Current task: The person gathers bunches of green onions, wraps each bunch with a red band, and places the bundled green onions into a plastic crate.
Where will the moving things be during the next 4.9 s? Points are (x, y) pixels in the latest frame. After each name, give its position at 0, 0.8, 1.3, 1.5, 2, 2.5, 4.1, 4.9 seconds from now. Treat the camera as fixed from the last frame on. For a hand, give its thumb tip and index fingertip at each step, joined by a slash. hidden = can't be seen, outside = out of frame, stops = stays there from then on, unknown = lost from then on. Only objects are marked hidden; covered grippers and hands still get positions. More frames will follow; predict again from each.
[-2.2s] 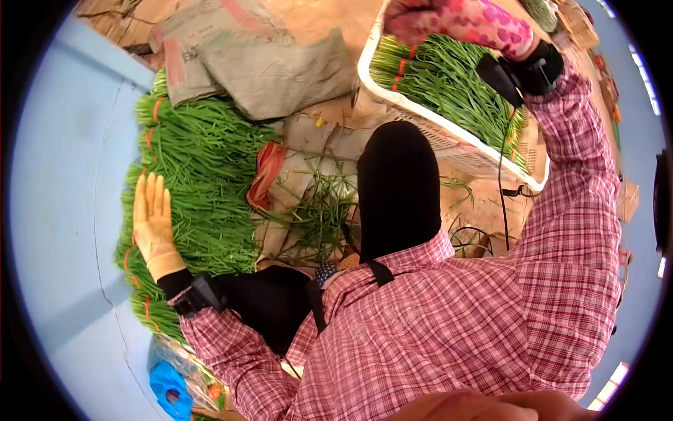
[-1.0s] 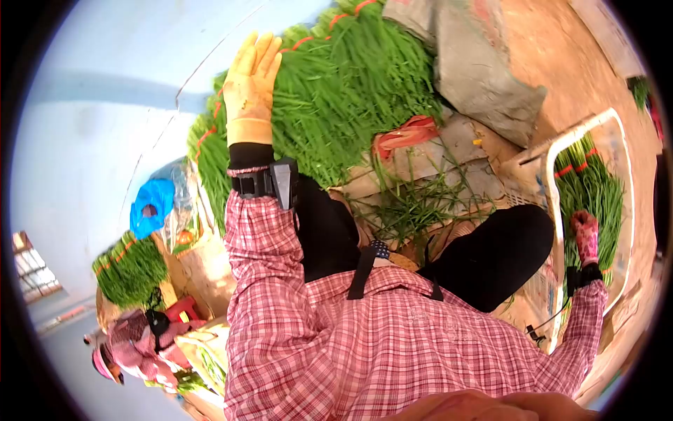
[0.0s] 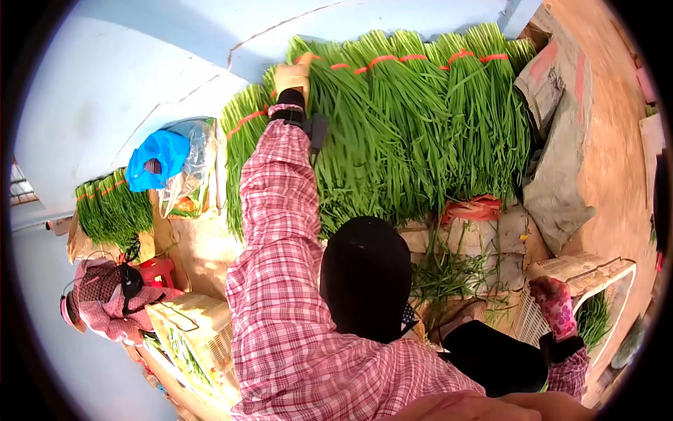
green onion bunch with red band: (334, 111) (394, 114) (543, 317) (531, 308) (497, 300) (501, 305) (511, 311) (569, 349)
left hand: (312, 63)/(297, 60) (392, 99)/(347, 28) (544, 312)/(599, 242) (535, 303)/(569, 245) (505, 309)/(538, 271) (500, 311)/(528, 261) (511, 310)/(541, 253) (530, 350)/(558, 358)
right hand: (536, 291)/(534, 286) (531, 249)/(534, 234) (611, 322)/(616, 315) (614, 352)/(619, 349) (547, 313)/(549, 312) (584, 287)/(587, 283) unknown

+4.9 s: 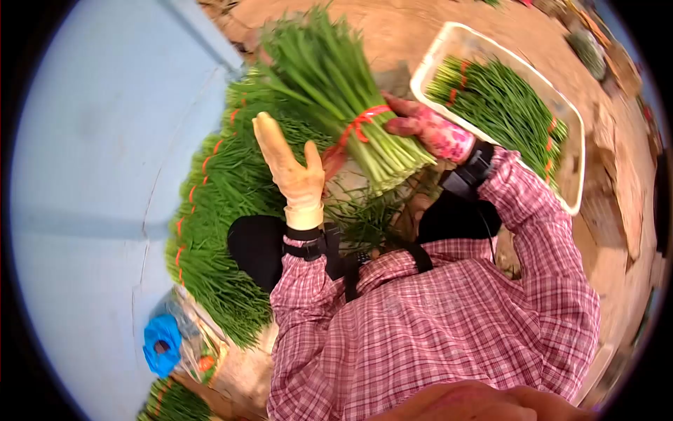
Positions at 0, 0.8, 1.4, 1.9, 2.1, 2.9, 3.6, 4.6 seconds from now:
green onion bunch with red band: (342, 100) (309, 124) (311, 114) (324, 121) (317, 130) (328, 115) (296, 131) (267, 132)
left hand: (313, 141)/(278, 115) (307, 154)/(315, 143) (316, 151)/(327, 141) (310, 148)/(321, 147) (308, 137)/(314, 136) (319, 133)/(329, 127) (284, 132)/(299, 143) (270, 133)/(269, 141)
right hand: (390, 125)/(374, 103) (358, 102)/(357, 83) (343, 100)/(347, 95) (360, 69)/(355, 68) (364, 93)/(373, 77) (351, 119)/(341, 115) (341, 154)/(335, 148) (350, 162)/(342, 157)

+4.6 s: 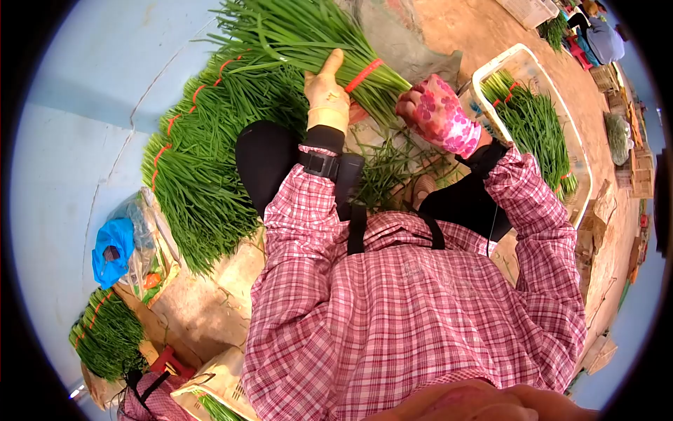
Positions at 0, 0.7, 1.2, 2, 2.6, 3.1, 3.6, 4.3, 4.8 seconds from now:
green onion bunch with red band: (328, 51) (374, 79) (443, 81) (429, 128) (406, 118) (401, 106) (392, 85) (375, 98) (411, 113)
left hand: (333, 52)/(323, 61) (326, 61)/(356, 53) (392, 73)/(371, 42) (437, 125)/(436, 85) (422, 105)/(411, 71) (422, 93)/(397, 54) (408, 82)/(374, 46) (382, 79)/(366, 57) (411, 101)/(406, 69)
right hand: (407, 114)/(402, 106) (397, 93)/(392, 23) (448, 59)/(458, 21) (463, 37)/(453, 28) (548, 22)/(528, 10) (472, 39)/(469, 35) (425, 56)/(425, 38) (541, 116)/(524, 101) (450, 73)/(451, 41)

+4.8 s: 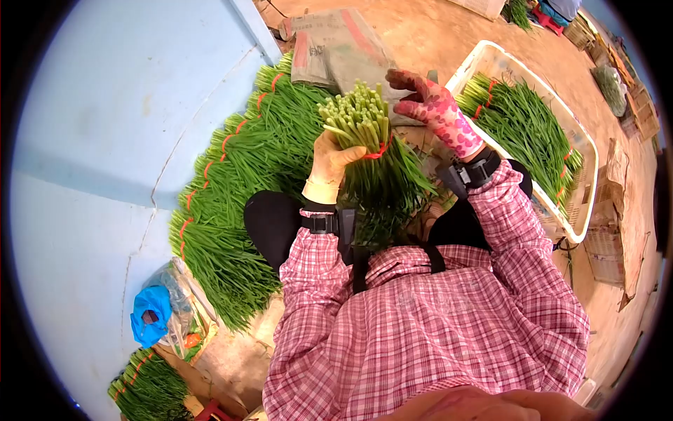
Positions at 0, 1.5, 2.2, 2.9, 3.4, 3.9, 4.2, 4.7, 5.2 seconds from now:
green onion bunch with red band: (373, 158) (337, 116) (340, 125) (358, 131) (367, 134) (360, 128) (360, 119) (469, 90) (608, 280)
left hand: (368, 149)/(361, 119) (330, 139)/(339, 120) (328, 159)/(339, 127) (349, 140)/(357, 137) (352, 137)/(360, 135) (352, 142)/(353, 138) (359, 166)/(352, 141) (403, 74)/(427, 75) (378, 109)/(389, 108)
right hand: (393, 112)/(390, 79) (408, 150)/(406, 148) (376, 116)/(366, 101) (392, 117)/(387, 114) (390, 113)/(387, 110) (417, 100)/(418, 99) (406, 165)/(382, 143) (469, 132)/(462, 114) (608, 305)/(607, 290)

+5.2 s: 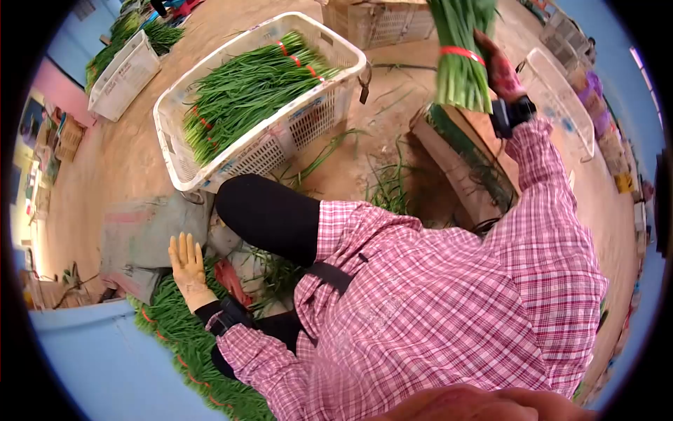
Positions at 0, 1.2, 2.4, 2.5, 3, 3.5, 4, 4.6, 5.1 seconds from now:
green onion bunch with red band: hidden hidden (128, 274) (128, 274) (131, 269) (135, 265) (150, 301) (193, 308) (182, 304)
grey woven sack with red stripes: (153, 237) (153, 237) (121, 232) (115, 241) (153, 385) stops
left hand: (168, 253)/(172, 235) (182, 417)/(175, 411) (159, 371)/(160, 365) (159, 374)/(161, 369) (163, 381)/(165, 375) (161, 364)/(164, 357) (162, 353)/(159, 304) (185, 324)/(187, 316) (200, 317)/(194, 314)
right hand: (491, 42)/(472, 37) (162, 298)/(162, 293) (136, 256)/(131, 252) (123, 273)/(114, 271) (131, 275)/(126, 271) (122, 268)/(118, 259) (130, 278)/(124, 283) (179, 279)/(175, 271) (120, 297)/(113, 305)

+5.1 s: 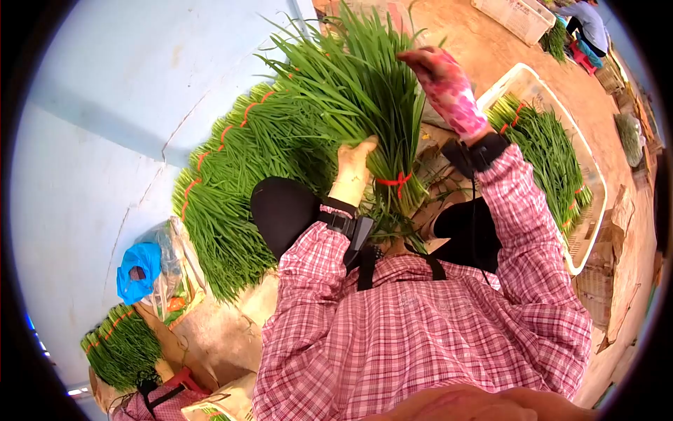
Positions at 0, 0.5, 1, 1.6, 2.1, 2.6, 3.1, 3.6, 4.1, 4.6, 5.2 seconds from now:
green onion bunch with red band: (376, 121) (372, 132) (406, 120) (372, 113) (344, 115) (331, 117) (333, 112) (327, 109) (312, 108) (304, 105) (300, 106)
left hand: (372, 141)/(369, 134) (367, 124)/(357, 128) (341, 115)/(346, 113) (342, 110)/(368, 125) (341, 112)/(355, 125) (332, 114)/(345, 120) (336, 110)/(337, 127) (327, 112)/(332, 114) (299, 114)/(309, 106) (289, 113)/(300, 103) (290, 116)/(298, 106)
right hand: (414, 67)/(402, 57) (421, 107)/(426, 91) (418, 132)/(408, 132) (400, 154)/(406, 126) (408, 143)/(407, 137) (402, 144)/(404, 137) (399, 142)/(401, 135) (403, 140)/(407, 139) (411, 130)/(415, 125) (409, 118)/(408, 114) (382, 121)/(376, 120)

